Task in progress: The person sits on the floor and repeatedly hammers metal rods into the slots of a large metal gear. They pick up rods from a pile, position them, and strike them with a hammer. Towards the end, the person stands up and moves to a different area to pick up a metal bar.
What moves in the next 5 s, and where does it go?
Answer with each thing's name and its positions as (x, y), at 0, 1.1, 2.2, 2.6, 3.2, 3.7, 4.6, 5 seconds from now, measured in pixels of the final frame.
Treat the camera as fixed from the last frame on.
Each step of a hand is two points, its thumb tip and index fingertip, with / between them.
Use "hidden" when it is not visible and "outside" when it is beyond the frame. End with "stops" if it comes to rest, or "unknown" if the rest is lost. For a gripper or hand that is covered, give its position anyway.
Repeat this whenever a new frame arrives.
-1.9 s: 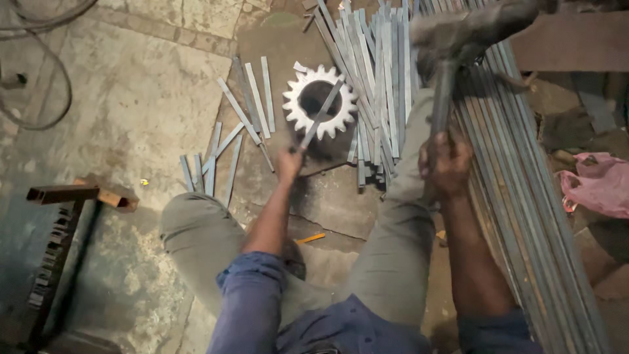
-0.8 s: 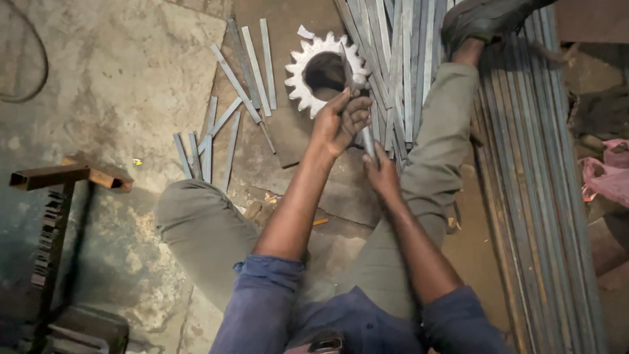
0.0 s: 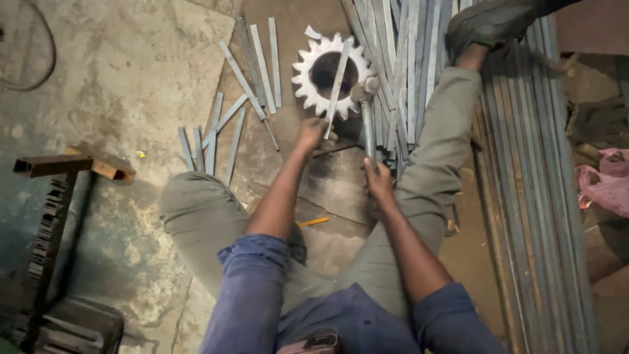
metal-handled hammer: (369, 130) (371, 132) (535, 120) (419, 123) (357, 118) (362, 129) (367, 134) (367, 138)
flat grey metal strip: (337, 88) (268, 79) stops
flat grey metal strip: (235, 147) (231, 133) (326, 100) (316, 100) (322, 116) (315, 140) (308, 94) (312, 90)
left hand: (329, 120)/(332, 126) (235, 129)/(231, 123) (335, 95)/(336, 83) (322, 104)/(317, 94) (322, 127)/(318, 132) (319, 122)/(324, 133) (303, 134)/(297, 128) (315, 102)/(324, 107)
right hand: (365, 160)/(363, 168) (367, 160)/(364, 169) (473, 175)/(443, 167) (419, 172)/(407, 187) (368, 152)/(371, 167) (367, 157)/(367, 175) (371, 165)/(369, 179) (372, 167)/(367, 180)

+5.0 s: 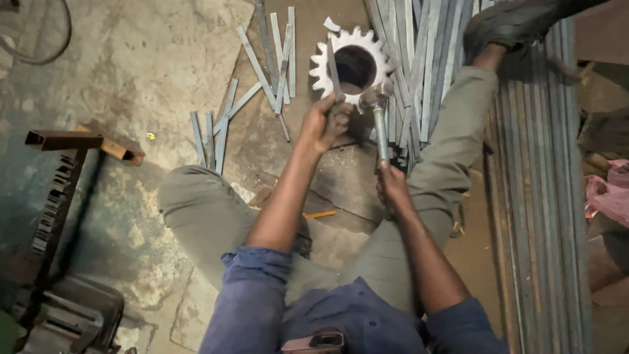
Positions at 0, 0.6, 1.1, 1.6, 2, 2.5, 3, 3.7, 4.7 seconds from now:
metal-handled hammer: (380, 133) (381, 134) (381, 134) (421, 86) (373, 70) (370, 83) (367, 133) (370, 133) (354, 99)
flat grey metal strip: (334, 79) (341, 77) (329, 66) (341, 53) (332, 70) (314, 83) (332, 92) (334, 84) (337, 66)
left hand: (332, 93)/(341, 98) (338, 77)/(346, 91) (327, 102)/(332, 104) (316, 92)/(316, 93) (313, 95)/(312, 98) (303, 122)/(303, 121) (333, 118)/(342, 123) (331, 99)/(341, 103) (324, 101)/(319, 105)
right hand: (384, 162)/(378, 175) (383, 162)/(378, 174) (383, 162)/(377, 174) (416, 137)/(404, 147) (385, 107)/(387, 122) (380, 113)/(379, 131) (373, 161)/(370, 177) (375, 163)/(370, 178) (371, 131)/(368, 143)

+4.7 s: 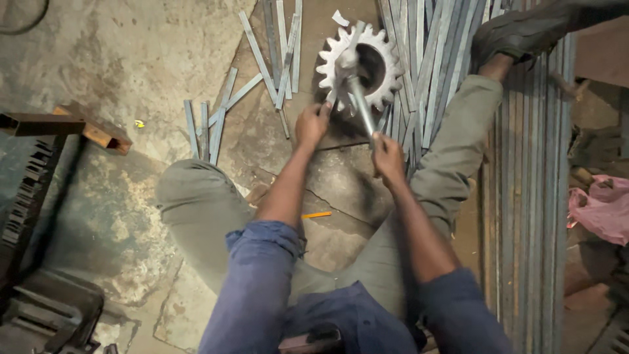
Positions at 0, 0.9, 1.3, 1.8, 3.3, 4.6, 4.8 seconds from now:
metal-handled hammer: (361, 103) (388, 136) (427, 90) (394, 72) (369, 71) (351, 194) (351, 194)
flat grey metal strip: (344, 67) (357, 46) (346, 79) (348, 87) (332, 82) (267, 56) (267, 56)
left hand: (329, 102)/(322, 106) (344, 123)/(340, 107) (331, 120)/(335, 124) (338, 129)/(334, 134) (318, 118)/(318, 127) (230, 123)/(210, 119) (239, 127)/(219, 112)
right hand: (376, 137)/(372, 149) (391, 163)/(379, 178) (426, 140)/(411, 152) (396, 106)/(392, 120) (379, 108)/(378, 117) (367, 262)/(356, 247) (367, 326)/(343, 311)

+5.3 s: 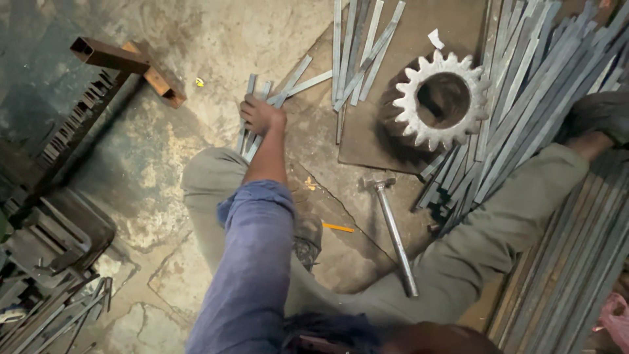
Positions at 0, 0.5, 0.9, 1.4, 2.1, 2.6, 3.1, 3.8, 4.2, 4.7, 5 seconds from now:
metal-handled hammer: (392, 228) (392, 228) (392, 228) (391, 225) (393, 223) (391, 216) (392, 216) (393, 218) (377, 226) (455, 183) (450, 142)
bunch of flat grey metal strips: (268, 106) (284, 104) (289, 113) (316, 148) (341, 165) (325, 177) stops
flat grey metal strip: hidden hidden hidden hidden hidden (433, 117) (419, 111) (461, 110) (456, 103) (433, 92) (433, 93)
left hand: (281, 106)/(247, 95) (286, 114)/(274, 99) (295, 115)/(283, 104) (314, 149)/(313, 146) (354, 157)/(346, 144) (427, 104)/(418, 102) (378, 142)/(376, 128) (451, 118)/(458, 129) (444, 115)/(448, 129) (403, 126)/(398, 138) (400, 132)/(393, 143)
right hand: outside/(389, 343) outside/(383, 353) (402, 307)/(389, 288) (393, 275)/(397, 251) (397, 260)/(400, 240) (394, 254)/(394, 233) (399, 257)/(395, 236) (393, 257)/(397, 234) (379, 235)/(370, 232) (440, 238)/(443, 224) (443, 183)/(435, 184)

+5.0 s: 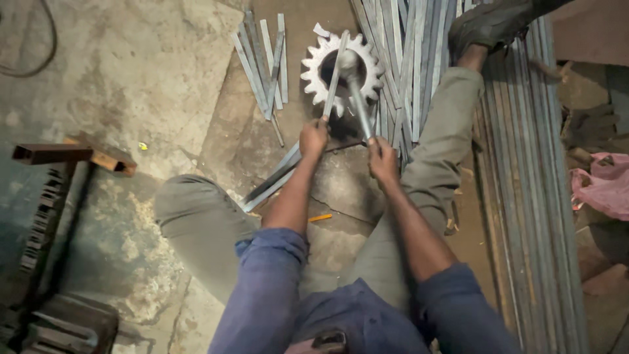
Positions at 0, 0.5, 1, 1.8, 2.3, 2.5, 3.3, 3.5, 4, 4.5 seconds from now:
metal-handled hammer: (361, 106) (369, 85) (367, 73) (383, 120) (424, 61) (412, 34) (380, 125) (379, 130) (384, 118) (362, 93)
flat grey metal strip: (335, 77) (333, 87) (330, 87) (332, 92) (330, 94) (330, 93) (347, 78) (350, 75) (332, 71) (333, 70)
left hand: (325, 118)/(326, 130) (326, 125)/(326, 136) (323, 126)/(322, 135) (330, 114)/(335, 126) (324, 125)/(321, 130) (324, 124)/(323, 133) (341, 90)/(361, 96) (344, 80)/(363, 87) (332, 107)/(328, 112) (320, 106)/(318, 112)
right hand: (371, 140)/(367, 144) (376, 117)/(374, 123) (374, 106)/(374, 109) (386, 149)/(381, 156) (416, 117)/(405, 122) (403, 92)/(394, 85) (384, 160)/(380, 163) (381, 162)/(386, 156) (389, 161)/(384, 166) (380, 127)/(384, 117)

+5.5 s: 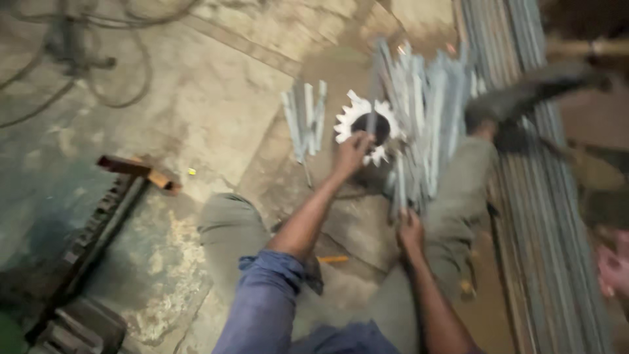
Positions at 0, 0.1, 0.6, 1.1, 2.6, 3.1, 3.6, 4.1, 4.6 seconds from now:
metal-handled hammer: (402, 185) (405, 181) (453, 132) (389, 133) (433, 149) (416, 107) (403, 145) (399, 170) (391, 168)
flat grey metal strip: (374, 103) (382, 79) (356, 135) (354, 143) (353, 135) (349, 141) (349, 146) (367, 132) (350, 133)
left hand: (370, 139)/(368, 135) (370, 134)/(365, 126) (353, 169)/(349, 169) (345, 179)/(342, 179) (345, 161)/(347, 181) (339, 165)/(348, 184) (340, 167)/(349, 180) (360, 133)/(376, 142) (343, 156)/(348, 166)
right hand: (403, 207)/(404, 206) (408, 210)/(402, 220) (444, 180)/(434, 182) (395, 160)/(401, 157) (419, 186)/(414, 175) (413, 148)/(411, 147) (407, 172)/(410, 173) (399, 204)/(403, 206) (397, 205)/(393, 213)

